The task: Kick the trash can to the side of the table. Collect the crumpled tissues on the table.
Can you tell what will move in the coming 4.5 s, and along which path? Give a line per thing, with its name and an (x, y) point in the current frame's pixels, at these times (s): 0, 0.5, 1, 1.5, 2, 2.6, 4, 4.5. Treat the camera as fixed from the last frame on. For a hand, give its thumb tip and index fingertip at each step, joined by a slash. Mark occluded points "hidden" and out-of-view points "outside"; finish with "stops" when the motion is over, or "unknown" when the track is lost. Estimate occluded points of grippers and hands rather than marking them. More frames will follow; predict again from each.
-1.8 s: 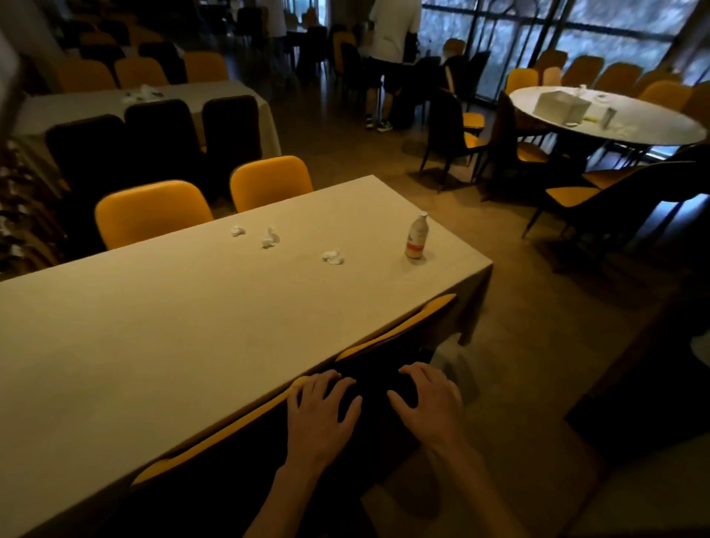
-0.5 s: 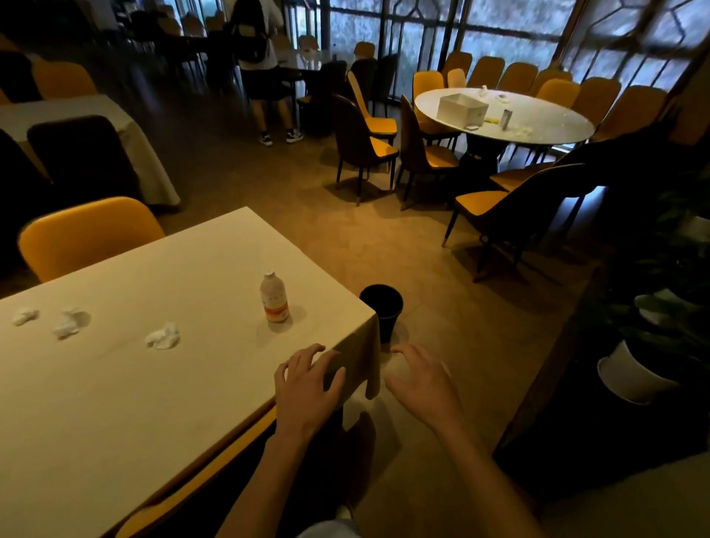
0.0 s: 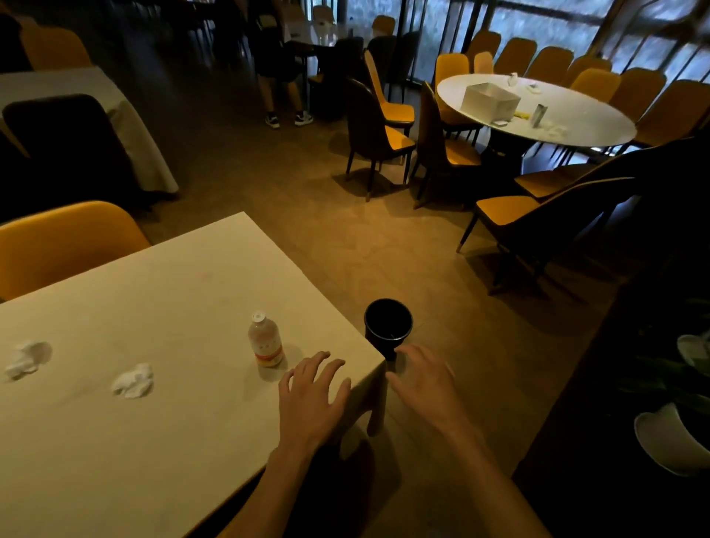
left hand: (346, 380)/(343, 363) (367, 297)/(360, 291) (358, 231)/(347, 230) (310, 224)/(300, 226) (270, 246)/(259, 250) (216, 277)/(205, 287) (191, 332)/(173, 348) (194, 333)/(184, 350)
right hand: (386, 373)/(394, 346) (397, 282)/(396, 271) (381, 218)/(371, 214) (325, 209)/(317, 204) (269, 226)/(258, 226) (210, 251)/(197, 256) (151, 339)/(138, 349) (143, 387)/(119, 394)

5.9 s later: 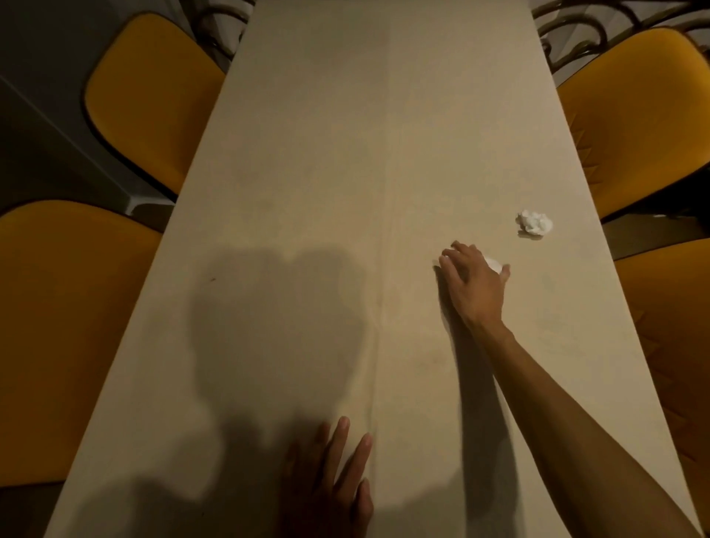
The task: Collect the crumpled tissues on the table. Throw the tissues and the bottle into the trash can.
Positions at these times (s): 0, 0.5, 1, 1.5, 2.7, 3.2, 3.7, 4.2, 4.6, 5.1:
medium crumpled white tissue: (488, 264) (458, 258) hidden hidden hidden hidden hidden hidden hidden hidden
right hand: (447, 257)/(442, 257) (462, 263)/(459, 253) unknown

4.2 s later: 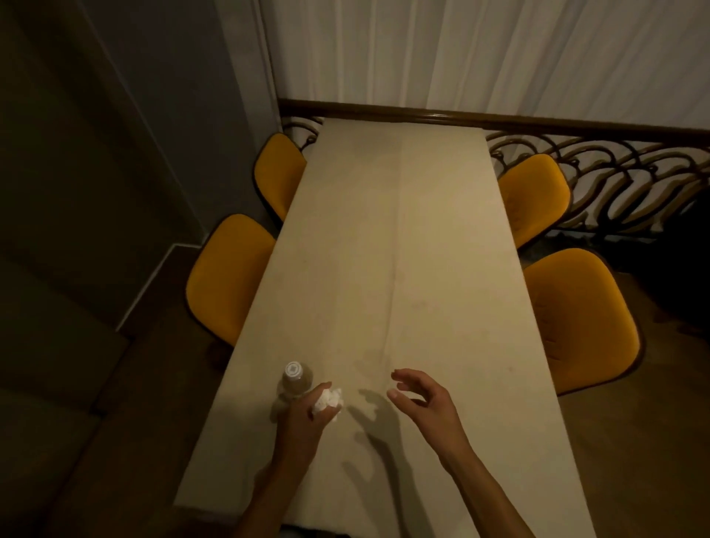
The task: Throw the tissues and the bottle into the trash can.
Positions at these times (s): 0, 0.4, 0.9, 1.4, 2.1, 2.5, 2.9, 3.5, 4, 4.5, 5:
large crumpled white tissue: (328, 400) (263, 410) (237, 414) (245, 408) (276, 363) (295, 385) (273, 478) outside outside outside outside
plastic bottle with white cap: (295, 379) (295, 379) (297, 382) (299, 376) (330, 365) (327, 437) outside outside outside outside outside
left hand: (335, 406)/(331, 386) (261, 413)/(260, 395) (226, 415)/(229, 398) (233, 408)/(237, 391) (263, 367)/(270, 348) (272, 395)/(287, 374) (234, 498)/(262, 475) outside outside outside outside
right hand: (390, 392)/(393, 377) (314, 390)/(326, 367) (272, 400)/(305, 364) (282, 394)/(301, 357) (316, 376)/(350, 342) (302, 446)/(358, 422) outside outside outside outside outside

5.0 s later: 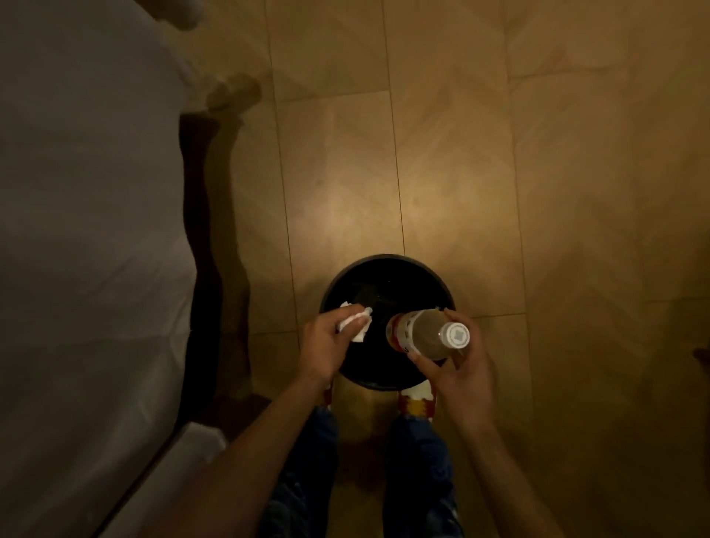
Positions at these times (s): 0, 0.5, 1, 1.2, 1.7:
large crumpled white tissue: (356, 322) (364, 305) (370, 293) stops
plastic bottle with white cap: (425, 334) (407, 318) (385, 327) stops
left hand: (365, 320)/(369, 307) (368, 303)/(370, 292) (362, 310)/(366, 300) (373, 325)/(373, 306) outside/(445, 491)
right hand: (409, 358)/(442, 314) (393, 338)/(420, 302) (418, 335)/(437, 311) (437, 355)/(451, 325) outside

